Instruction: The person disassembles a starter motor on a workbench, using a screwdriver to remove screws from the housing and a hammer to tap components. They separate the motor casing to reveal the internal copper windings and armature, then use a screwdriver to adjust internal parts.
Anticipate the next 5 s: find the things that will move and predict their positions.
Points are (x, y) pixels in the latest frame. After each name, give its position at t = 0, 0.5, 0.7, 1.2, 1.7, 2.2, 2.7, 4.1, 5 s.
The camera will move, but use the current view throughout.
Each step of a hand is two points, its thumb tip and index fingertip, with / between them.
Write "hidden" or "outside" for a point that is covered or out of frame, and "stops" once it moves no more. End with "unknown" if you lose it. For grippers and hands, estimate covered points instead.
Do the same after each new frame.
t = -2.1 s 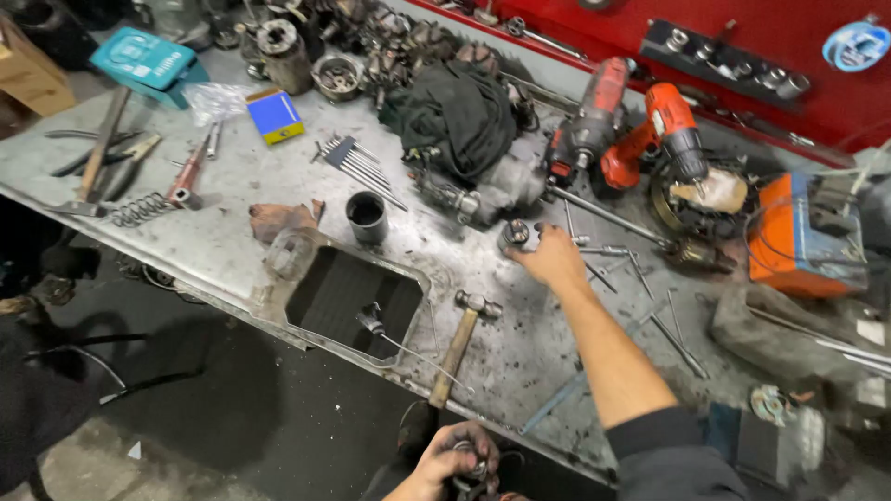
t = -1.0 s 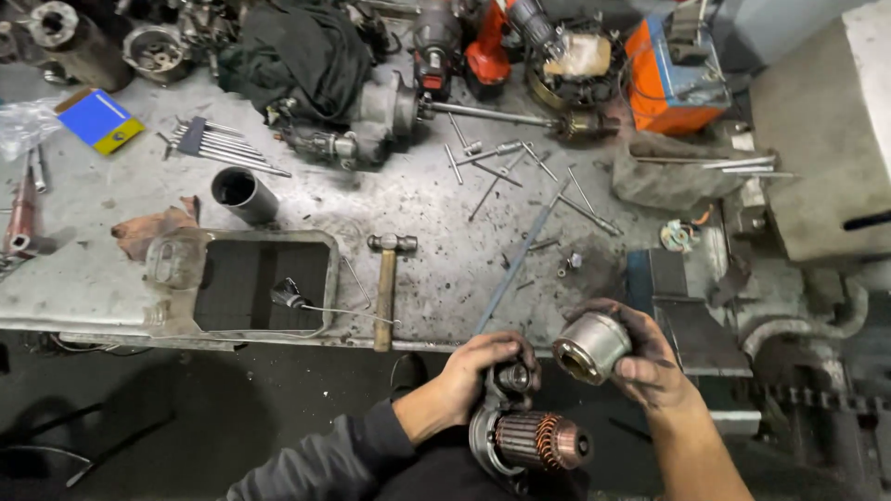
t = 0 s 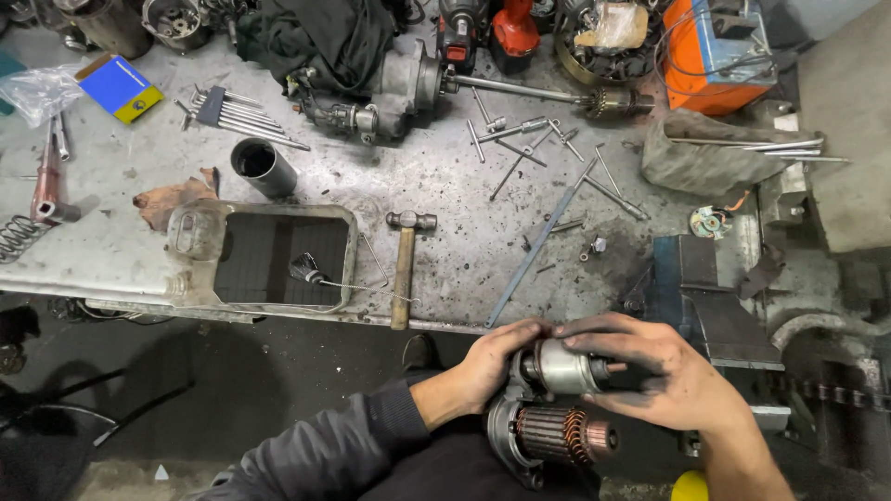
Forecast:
silver cylindrical solenoid: (568, 367) (558, 357) (550, 363) (542, 375) (535, 373) (544, 361) (545, 347) (596, 365) (566, 353)
starter housing with copper armature: (533, 431) (531, 424) (529, 429) (525, 434) (521, 440) (521, 428) (529, 416) (571, 435) (538, 416)
left hand: (532, 325)/(558, 332) (517, 307)/(560, 329) (514, 307)/(561, 330) (523, 340)/(554, 350) (529, 375)/(557, 353) (524, 360)/(556, 344) (521, 334)/(554, 331) (520, 300)/(563, 343) (520, 320)/(572, 335)
right hand: (592, 404)/(571, 342) (589, 395)/(556, 332) (584, 399)/(546, 340) (590, 397)/(531, 343) (589, 404)/(549, 341) (592, 388)/(555, 335) (553, 369)/(565, 311) (616, 335)/(599, 336) (582, 362)/(588, 329)

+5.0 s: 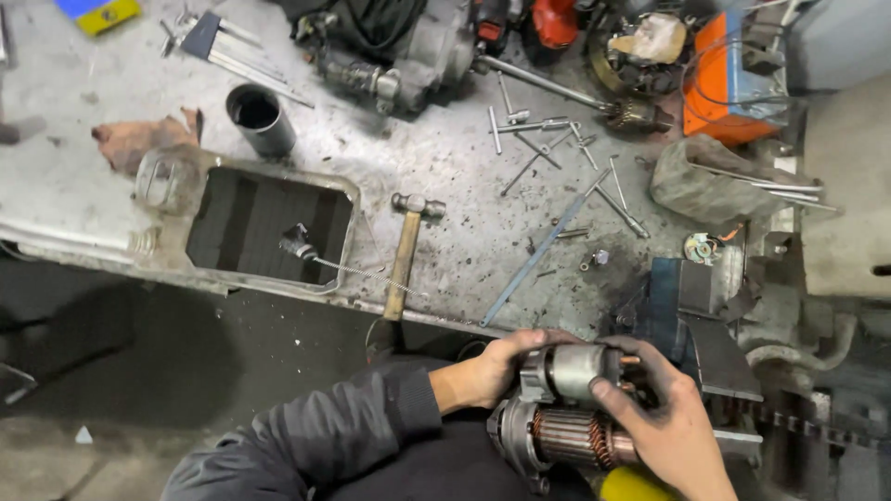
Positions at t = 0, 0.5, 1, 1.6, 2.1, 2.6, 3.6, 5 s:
silver cylindrical solenoid: (583, 372) (606, 353) outside outside outside outside (734, 286) (674, 461)
starter housing with copper armature: (548, 433) (579, 419) outside outside outside outside (642, 353) (569, 479)
left hand: (542, 332)/(587, 352) (587, 355)/(610, 337) outside outside outside outside (703, 265)/(743, 296) (693, 376)/(678, 393)
right hand: (602, 383)/(608, 349) (634, 453)/(660, 362) outside outside outside outside (631, 391)/(656, 351) (703, 460)/(700, 422)

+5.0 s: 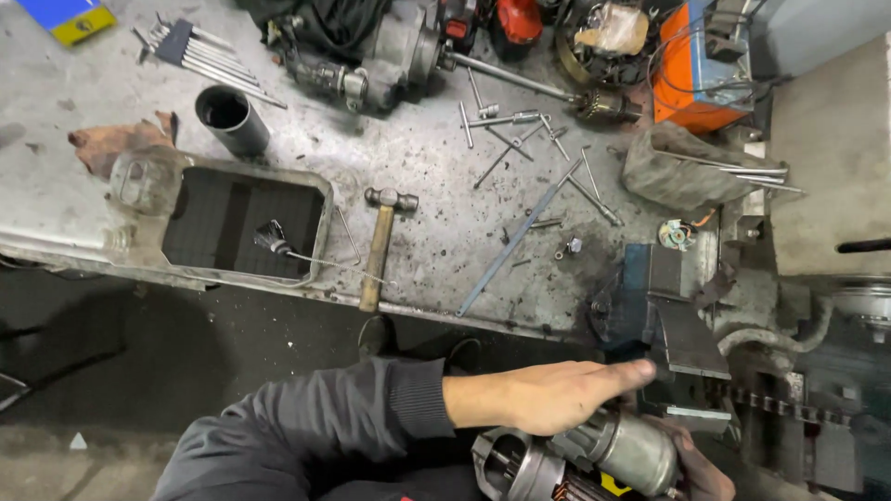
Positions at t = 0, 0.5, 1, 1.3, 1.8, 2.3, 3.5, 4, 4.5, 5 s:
silver cylindrical solenoid: (639, 454) (650, 471) (659, 474) (647, 472) (623, 453) (608, 451) (602, 411) (597, 413) (578, 424) (547, 417)
starter housing with copper armature: (537, 476) (542, 490) (549, 493) (538, 486) (527, 475) (522, 471) (505, 454) (510, 457) (502, 473) (485, 468)
left hand: (641, 366)/(636, 385) (628, 363)/(632, 424) (624, 347)/(638, 419) (629, 354)/(642, 425) (630, 413)/(631, 425) (618, 415)/(623, 424) (596, 425)/(617, 403) (595, 426)/(612, 404) (579, 440)/(591, 416) (557, 429)/(568, 413)
right hand: (673, 453)/(671, 415) (705, 460)/(663, 438) (722, 467)/(670, 443) (707, 473)/(686, 452) (680, 440)/(664, 436) (653, 467)/(637, 422) (788, 471)/(764, 423) (729, 443)/(703, 406) (626, 472)/(610, 394) (577, 462)/(578, 376)

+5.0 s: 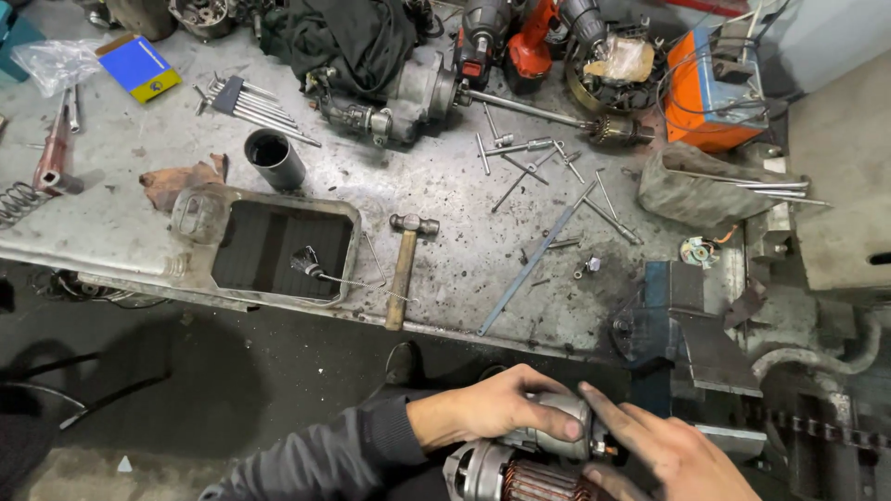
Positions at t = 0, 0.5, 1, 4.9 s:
silver cylindrical solenoid: (564, 424) (514, 345) (601, 305) (589, 317)
starter housing with copper armature: (504, 476) (518, 416) (632, 383) (652, 396)
left hand: (573, 434)/(585, 422) (508, 330)/(529, 337) (595, 292)/(595, 283) (582, 410)/(599, 272)
right hand: (596, 471)/(594, 385) (560, 429)/(573, 361) (610, 428)/(684, 359) unknown

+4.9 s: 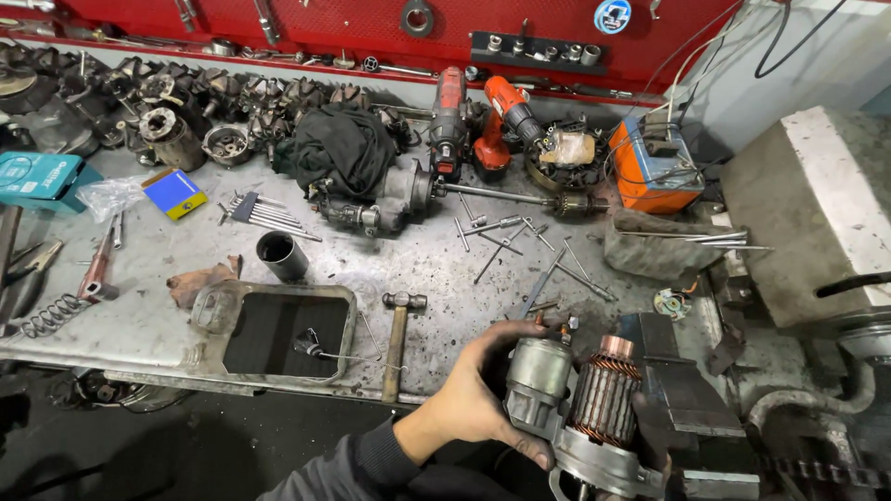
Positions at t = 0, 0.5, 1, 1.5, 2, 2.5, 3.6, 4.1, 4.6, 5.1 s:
silver cylindrical solenoid: (539, 370) (525, 377) (499, 393) (470, 434) (468, 453) (478, 460) (521, 473) (492, 473) (479, 465) (468, 461)
starter housing with copper armature: (601, 438) (581, 440) (544, 455) outside outside outside outside outside outside outside
small dark screw: hidden hidden (533, 349) (533, 349) (533, 349) (533, 349) hidden (492, 473) hidden hidden
left hand: (541, 458)/(543, 330) (530, 461)/(525, 341) (505, 465)/(505, 364) (453, 479)/(479, 405) (443, 500)/(479, 427) outside/(491, 447) outside/(535, 468) outside/(514, 467) outside/(498, 461) (479, 493)/(487, 454)

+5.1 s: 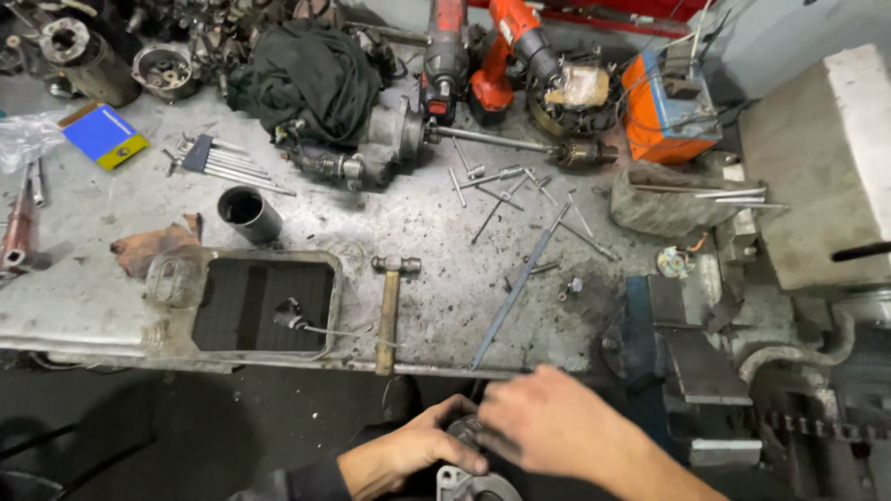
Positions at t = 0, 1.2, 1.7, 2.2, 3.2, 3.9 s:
silver cylindrical solenoid: (466, 431) (488, 349) (494, 324) stops
starter housing with copper armature: (477, 488) (523, 400) (531, 379) (535, 378) (532, 378) (527, 387)
thin steel L-shaped key: (581, 214) (561, 206) (557, 241) (560, 301) (547, 303) (530, 293)
left hand: (480, 467)/(485, 421) (516, 362)/(496, 339) (525, 336)/(501, 317) (529, 334)/(505, 316) (520, 331)/(502, 315) (515, 333)/(501, 315)
right hand: (498, 434)/(498, 412) (573, 212)/(575, 210) (554, 251)/(550, 236) (556, 312)/(547, 298) (558, 337)/(535, 302) (538, 334)/(519, 309)

